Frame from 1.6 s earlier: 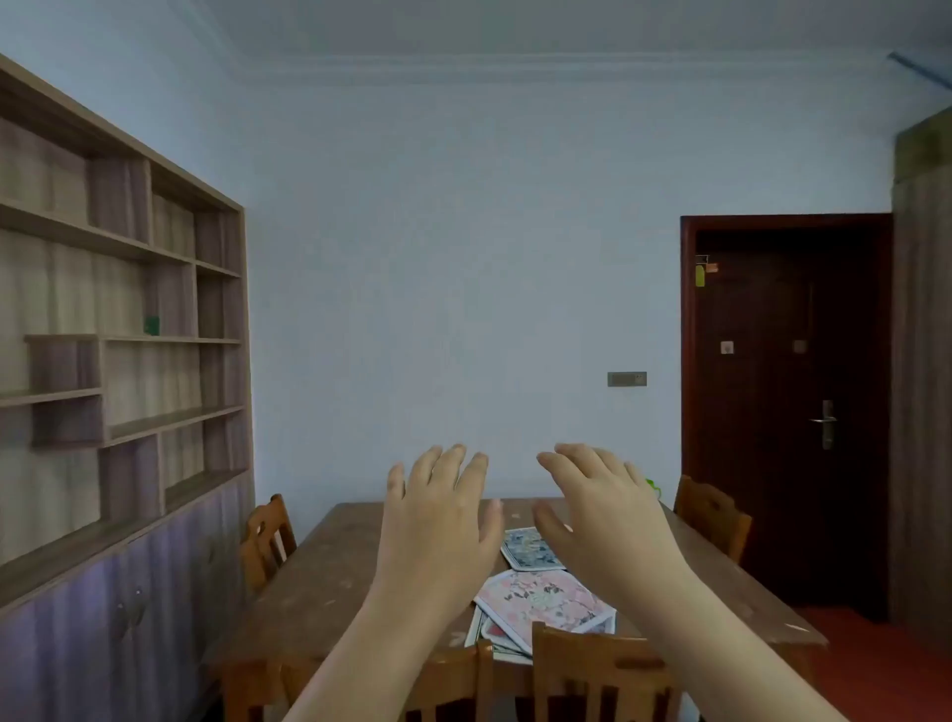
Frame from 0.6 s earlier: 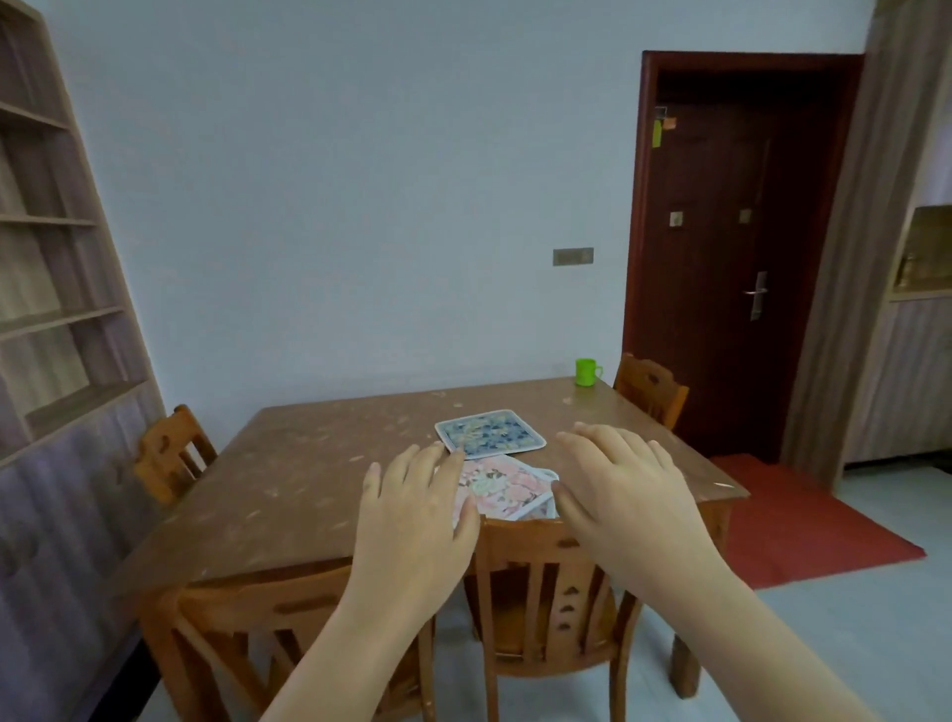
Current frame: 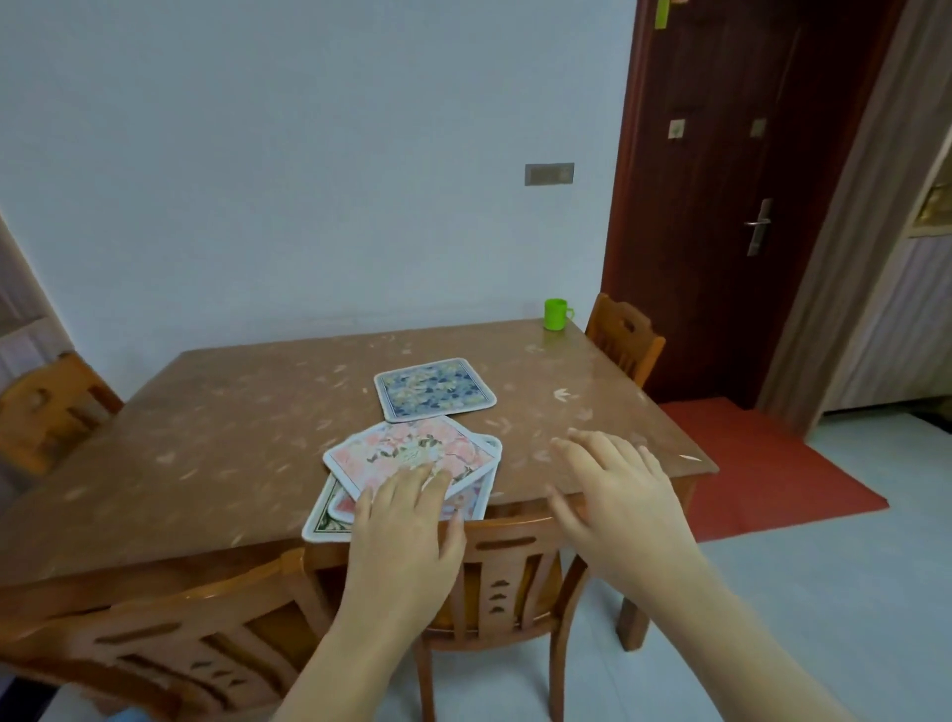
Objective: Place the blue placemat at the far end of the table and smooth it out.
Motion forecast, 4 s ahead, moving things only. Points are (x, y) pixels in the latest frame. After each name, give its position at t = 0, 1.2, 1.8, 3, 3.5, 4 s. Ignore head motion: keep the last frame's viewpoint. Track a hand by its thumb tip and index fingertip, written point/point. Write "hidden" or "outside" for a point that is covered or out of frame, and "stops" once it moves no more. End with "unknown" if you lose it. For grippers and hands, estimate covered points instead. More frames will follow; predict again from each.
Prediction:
blue floral placemat: (433, 389) (433, 389) (433, 389) (435, 390) (439, 386) (481, 389)
left hand: (460, 507)/(449, 461) (465, 391)/(459, 375) (461, 412)/(453, 394) (445, 414)/(441, 408) (446, 397)/(446, 400) (487, 397)/(490, 393)
right hand: (549, 492)/(553, 449) (500, 382)/(497, 371) (482, 385)/(474, 381) (462, 411)/(463, 405) (468, 397)/(469, 394) (510, 387)/(511, 388)

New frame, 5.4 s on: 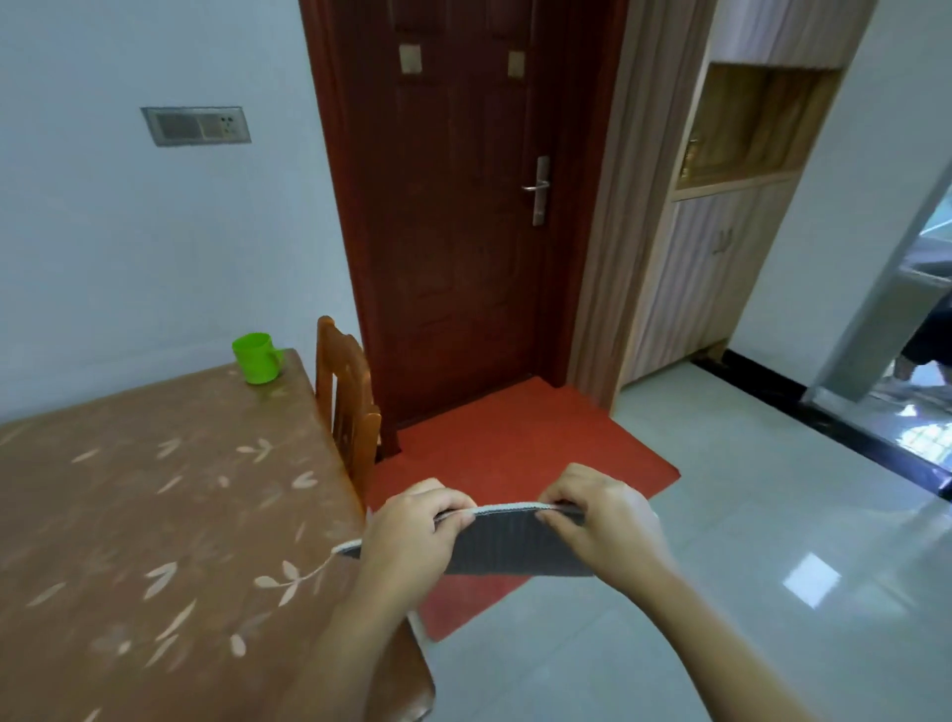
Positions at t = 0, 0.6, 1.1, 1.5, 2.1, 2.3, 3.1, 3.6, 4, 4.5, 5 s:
blue floral placemat: (503, 539) (567, 432) (496, 315) (438, 281) (353, 285) (311, 292) (89, 350) (182, 439) (191, 444) (193, 431) (192, 415)
left hand: (468, 507)/(479, 515) (534, 408)/(545, 411) (476, 308)/(480, 311) (417, 263)/(424, 258) (311, 266)/(322, 250) (253, 279)/(260, 269) (64, 342)/(62, 344) (244, 467)/(243, 468) (257, 470)/(253, 470) (266, 460)/(258, 462) (261, 452)/(256, 446)
right hand: (540, 515)/(543, 515) (584, 407)/(584, 407) (511, 306)/(511, 305) (444, 252)/(445, 251) (323, 243)/(324, 241) (264, 248)/(264, 247) (85, 328)/(84, 322) (246, 438)/(239, 438) (259, 445)/(250, 447) (250, 438)/(246, 437) (252, 437)/(248, 436)

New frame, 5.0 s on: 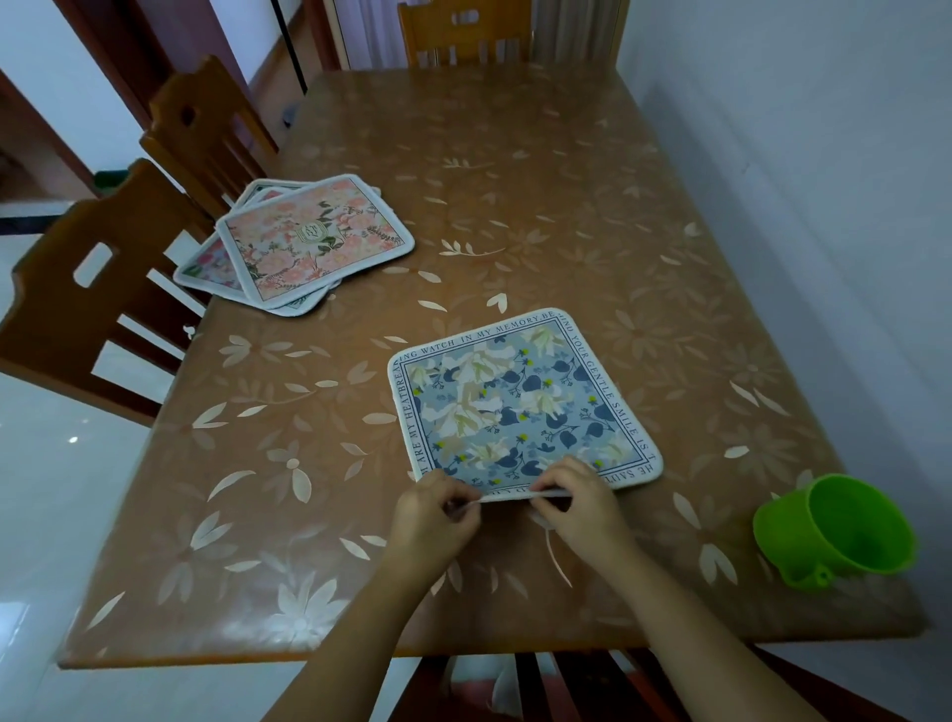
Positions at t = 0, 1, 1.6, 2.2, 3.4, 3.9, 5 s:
blue floral placemat: (513, 402) (557, 403) (569, 414) (505, 427) (548, 416) (578, 416) (510, 418)
left hand: (472, 505)/(477, 498) (539, 498)/(545, 497) (534, 496)/(539, 492) (517, 506)/(513, 504) (524, 498)/(529, 491) (559, 497)/(558, 500) (481, 491)/(478, 487)
right hand: (534, 494)/(533, 489) (605, 496)/(602, 489) (613, 517)/(617, 506) (566, 507)/(565, 505) (544, 497)/(547, 495) (584, 502)/(586, 499) (526, 489)/(526, 482)

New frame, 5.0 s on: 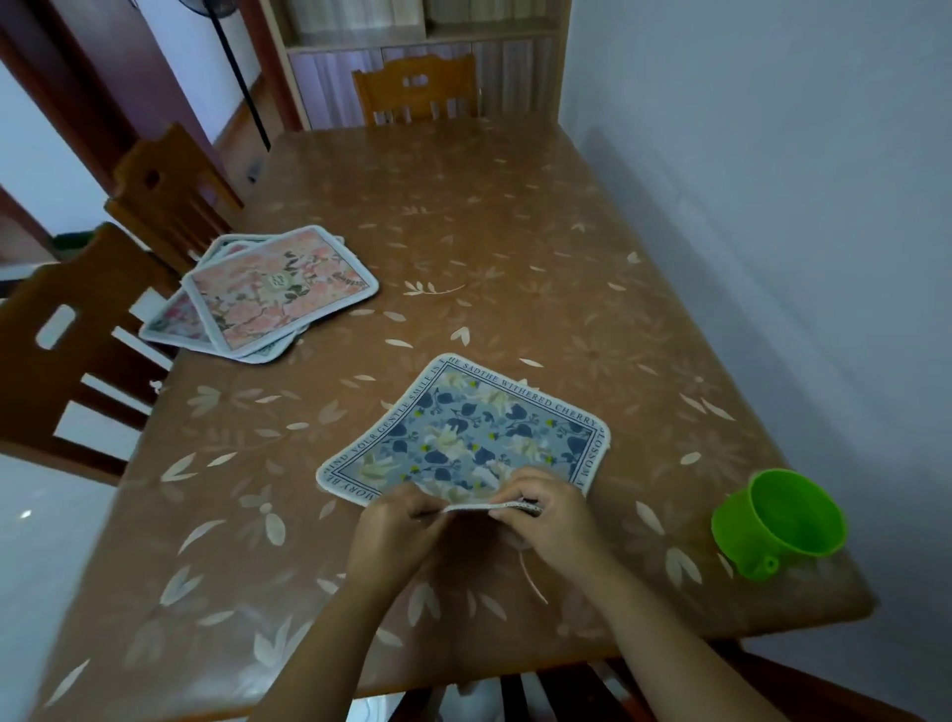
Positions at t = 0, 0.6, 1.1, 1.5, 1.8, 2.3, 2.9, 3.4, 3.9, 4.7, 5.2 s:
blue floral placemat: (472, 442) (465, 452) (476, 466) (478, 468) (495, 478) (503, 482) (506, 482) (526, 486) stops
left hand: (450, 516)/(446, 512) (498, 525)/(495, 518) (435, 595)/(434, 577) (426, 598)/(427, 591) (449, 603)/(447, 597) (441, 617)/(439, 611) (453, 610)/(445, 610) (466, 616)/(460, 611) (460, 622)/(457, 619) (463, 621)/(456, 619) (502, 604)/(495, 528)
right hand: (490, 509)/(490, 502) (549, 518)/(546, 514) (570, 573)/(575, 562) (568, 567)/(576, 560) (591, 577)/(599, 575) (600, 588)/(607, 581) (613, 587)/(613, 582) (638, 593)/(637, 588) (645, 591)/(641, 585) (639, 591)/(639, 586) (555, 572)/(559, 505)

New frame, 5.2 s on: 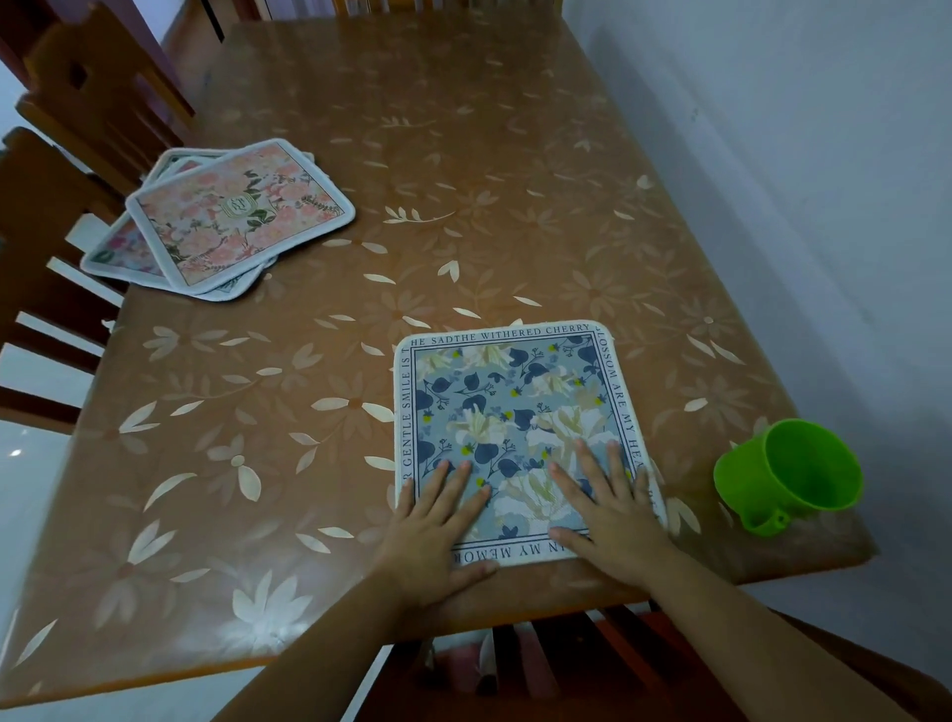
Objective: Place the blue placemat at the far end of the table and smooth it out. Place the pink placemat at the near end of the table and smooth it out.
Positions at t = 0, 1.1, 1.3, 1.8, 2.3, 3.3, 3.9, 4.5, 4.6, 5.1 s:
left hand: (495, 557)/(488, 480) (477, 383)/(458, 341) (485, 427)/(468, 379) (503, 512)/(486, 454) (378, 537)/(375, 490) outside outside outside outside outside
right hand: (552, 526)/(557, 456) (545, 384)/(557, 344) (562, 437)/(566, 393) (538, 515)/(544, 464) (440, 523)/(443, 468) outside outside outside outside outside

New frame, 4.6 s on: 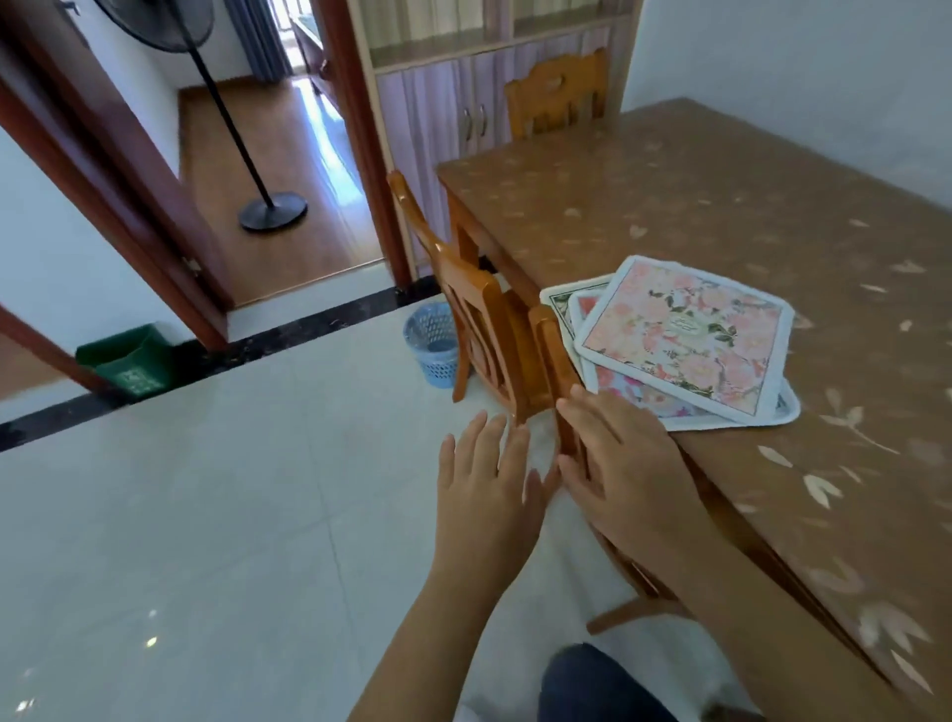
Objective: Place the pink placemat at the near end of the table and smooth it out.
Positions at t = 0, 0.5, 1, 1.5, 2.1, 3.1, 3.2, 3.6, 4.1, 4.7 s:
pink floral placemat: (687, 329) (687, 329) (687, 329) (687, 329) (688, 323) (589, 226) (558, 218) (464, 185) (419, 172) (388, 108)
left hand: (540, 471)/(523, 432) (586, 358)/(585, 332) (643, 343)/(654, 320) (648, 381)/(658, 357) (654, 363)/(655, 363) (566, 203)/(572, 205) (537, 181)/(544, 185) (434, 123)/(437, 136) (379, 103)/(385, 102) (362, 41)/(362, 38)
right hand: (554, 460)/(563, 405) (607, 350)/(624, 318) (677, 355)/(695, 325) (665, 387)/(689, 362) (666, 377)/(682, 364) (595, 226)/(592, 221) (565, 207)/(563, 202) (462, 150)/(458, 150) (409, 113)/(397, 108) (386, 46)/(376, 40)

